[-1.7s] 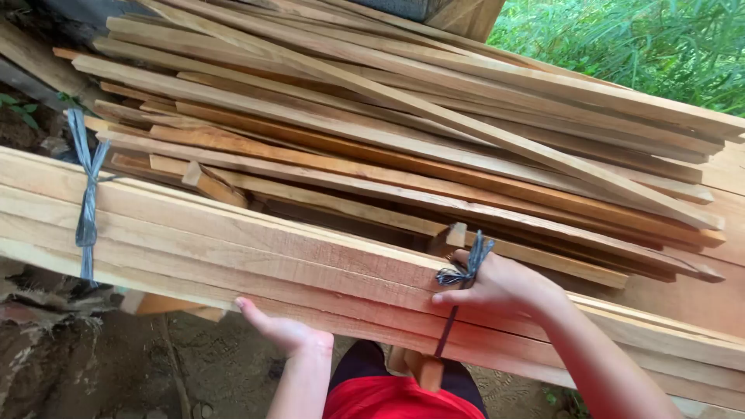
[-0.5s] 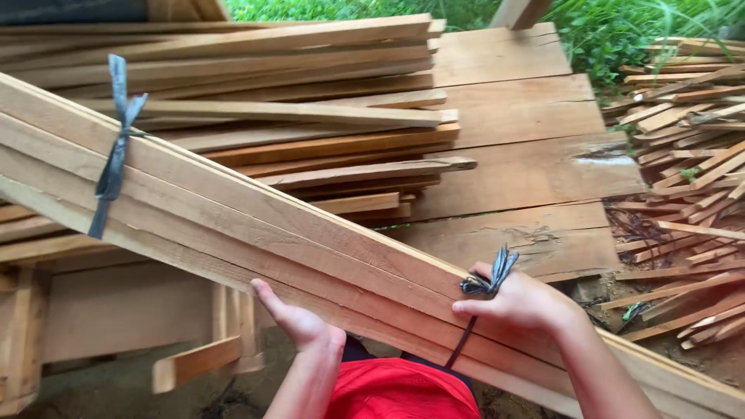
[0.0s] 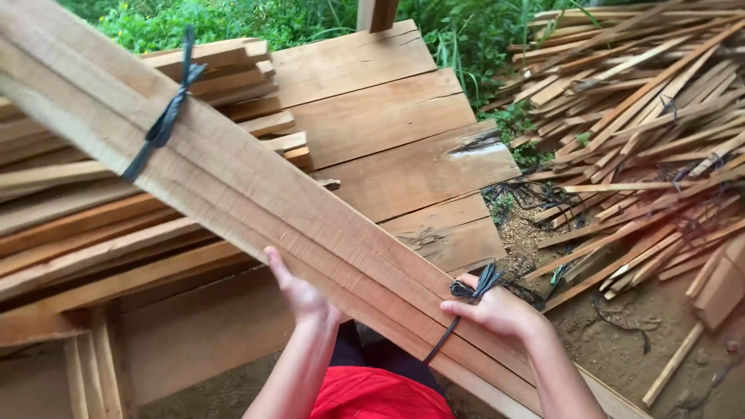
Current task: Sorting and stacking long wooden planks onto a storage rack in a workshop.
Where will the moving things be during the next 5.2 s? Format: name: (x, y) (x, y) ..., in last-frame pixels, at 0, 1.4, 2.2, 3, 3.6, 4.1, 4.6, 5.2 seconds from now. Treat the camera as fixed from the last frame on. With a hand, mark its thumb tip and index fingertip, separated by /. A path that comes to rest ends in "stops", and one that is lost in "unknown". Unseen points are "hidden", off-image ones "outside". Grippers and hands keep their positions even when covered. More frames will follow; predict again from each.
tied bundle of wooden planks: (343, 258) (355, 170) (360, 167) (361, 160) (361, 167) (385, 152) (373, 165) (17, 188)
left hand: (266, 253)/(292, 230) (318, 123)/(325, 145) (351, 188)/(341, 190) (351, 188)/(344, 192) (349, 184)/(332, 173) (383, 243)/(383, 213) (377, 271)/(371, 236) (321, 317)/(308, 281)
right hand: (444, 308)/(455, 299) (392, 212)/(396, 231) (395, 219)/(402, 221) (395, 218)/(404, 224) (392, 224)/(406, 225) (383, 263)/(409, 234) (380, 295)/(398, 258) (377, 314)/(393, 280)

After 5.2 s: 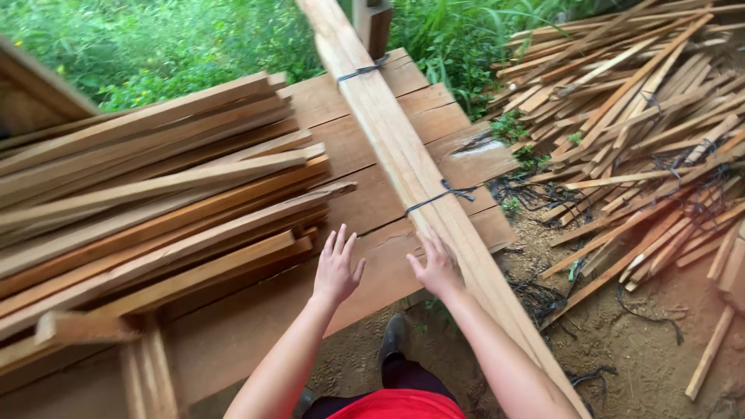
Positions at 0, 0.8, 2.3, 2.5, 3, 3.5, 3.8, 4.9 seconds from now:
straight orange wooden plank: (128, 240) (128, 240) (128, 240) (128, 240) (181, 277) (179, 281) (181, 286) (144, 405)
left hand: (364, 262)/(353, 234) (217, 303)/(190, 280) (18, 376)/(2, 353) (23, 364)/(15, 344) (18, 356)/(12, 340) (17, 357)/(8, 346) (20, 362)/(9, 350) outside
right hand: (409, 258)/(419, 231) (259, 286)/(259, 254) (73, 332)/(84, 309) (93, 318)/(98, 297) (94, 312)/(109, 288) (88, 320)/(105, 292) (93, 323)/(106, 297) outside/(99, 404)

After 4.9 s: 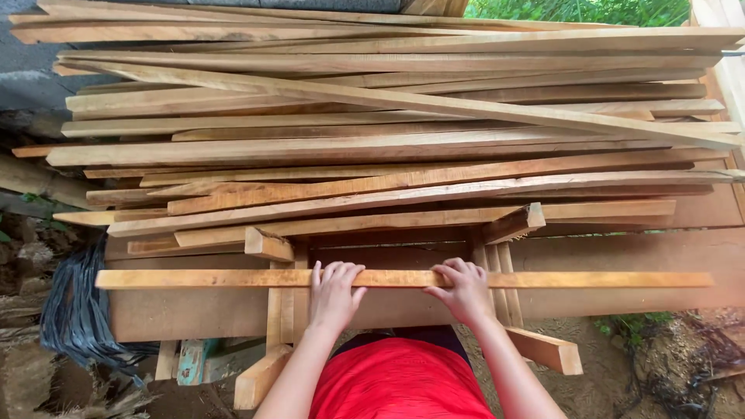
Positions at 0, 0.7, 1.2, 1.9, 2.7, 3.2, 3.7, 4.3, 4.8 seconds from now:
straight orange wooden plank: (402, 278) (401, 262) (402, 260) (402, 290) (407, 331) (402, 325) (404, 330) (410, 328) (410, 328)
left hand: (366, 290)/(361, 268) (349, 276)/(344, 254) (343, 270)/(344, 252) (347, 300)/(340, 278) (359, 339)/(348, 321) (361, 335)/(355, 316) (366, 339)/(359, 322) (371, 235)/(364, 225) (349, 212)/(343, 203)
right hand: (426, 290)/(437, 270) (420, 270)/(428, 253) (419, 266)/(434, 247) (419, 298)/(434, 279) (426, 341)/(443, 320) (413, 326)/(425, 306) (413, 336)/(425, 319) (419, 215)/(431, 195) (439, 205)/(447, 191)

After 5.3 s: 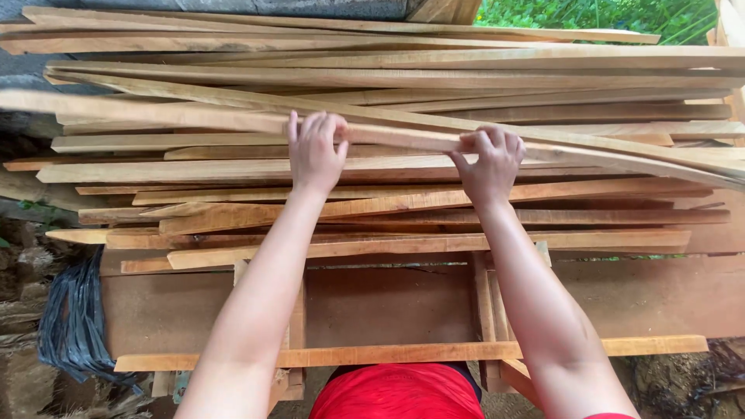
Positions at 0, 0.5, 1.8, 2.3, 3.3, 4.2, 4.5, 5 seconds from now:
pale curved wooden plank: (402, 137) (427, 156) (410, 183) stops
reddish saw-marked wooden plank: (428, 200) (428, 200) (397, 312) (411, 289) (411, 335) stops
left hand: (346, 139)/(344, 128) (370, 209)/(355, 183) (340, 327)/(333, 300) (334, 313)/(320, 291) (377, 364)/(378, 330) (377, 361)/(369, 319) (379, 361)/(368, 324) (384, 333)/(373, 316)
right hand: (447, 152)/(463, 145) (436, 177)/(443, 167) (418, 326)/(436, 298) (391, 300)/(396, 281) (393, 338)/(406, 324) (392, 343)/(402, 324) (388, 343)/(405, 323) (390, 309)/(399, 304)

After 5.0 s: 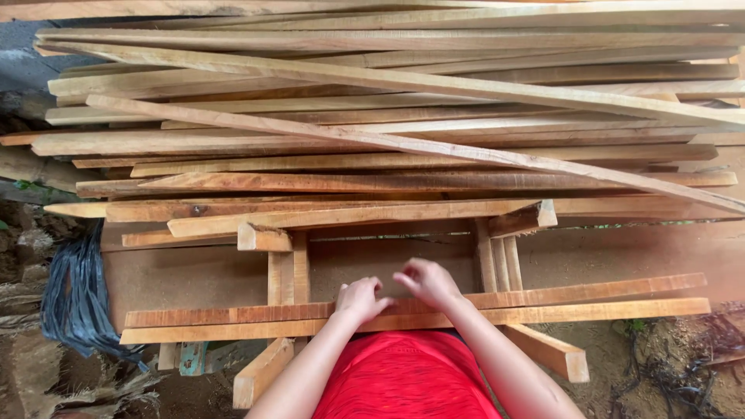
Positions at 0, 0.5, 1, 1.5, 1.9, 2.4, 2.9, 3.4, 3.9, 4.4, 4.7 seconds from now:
brown plank with pointed end: (425, 183) (416, 188) (403, 177) (401, 105) (396, 241) (400, 272) (407, 255) (410, 290) stops
left hand: (389, 302)/(378, 285) (373, 196)/(360, 172) (363, 191)/(348, 164) (363, 123)/(347, 91) (351, 259)/(336, 229) (355, 288)/(342, 268) (380, 331)/(378, 312) (377, 333)/(382, 313) (378, 335)/(382, 315) (388, 288)/(382, 282) (373, 200)/(363, 185)
right hand: (395, 277)/(405, 273) (426, 201)/(439, 179) (428, 189)/(432, 166) (446, 126)/(456, 97) (442, 253)/(448, 224) (410, 282)/(414, 264) (398, 268)/(408, 243) (409, 293)/(412, 279) (394, 303)/(415, 282) (395, 263)/(406, 261) (420, 186)/(430, 179)

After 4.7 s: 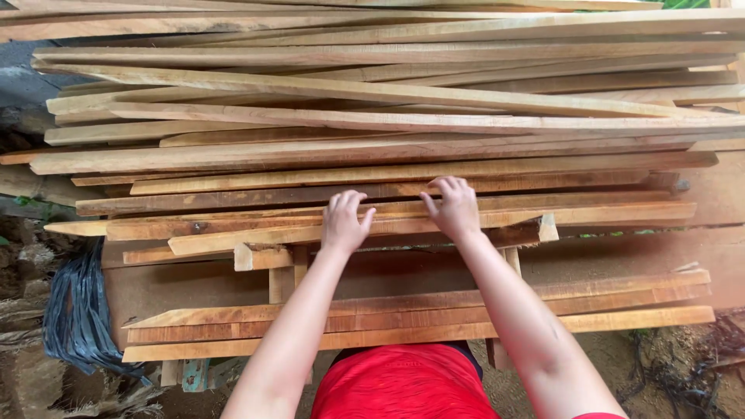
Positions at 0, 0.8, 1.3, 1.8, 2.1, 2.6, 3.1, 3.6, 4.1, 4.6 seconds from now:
straight orange wooden plank: (419, 334) (419, 334) (419, 334) (419, 334) (419, 334) (419, 334) (419, 334) (419, 334) (411, 298) (413, 298)
reddish saw-marked wooden plank: (419, 318) (419, 318) (419, 318) (419, 318) (419, 318) (419, 318) (419, 318) (419, 318) (407, 286) (412, 286)
brown plank with pointed end: (419, 303) (419, 303) (419, 303) (419, 303) (419, 303) (419, 303) (419, 303) (421, 291) (413, 274) (402, 335)
yellowish wooden plank: (419, 172) (406, 182) (398, 291) (404, 267) (410, 268) (413, 287) (411, 270) stops
left hand: (374, 211)/(363, 196) (350, 199)/(333, 173) (344, 314)/(320, 286) (343, 278)/(326, 258) (381, 336)/(371, 302) (382, 348)/(378, 317) (380, 347)/(379, 321) (381, 345)/(382, 323) (377, 309)/(380, 289) (385, 340)/(381, 321)
right hand: (420, 196)/(430, 188) (432, 194)/(446, 174) (450, 298)/(465, 268) (416, 275)/(422, 255) (401, 279)/(412, 251) (408, 292)/(414, 272) (402, 277)/(409, 271) (393, 299)/(415, 287) (395, 281)/(416, 261) (407, 346)/(412, 327)

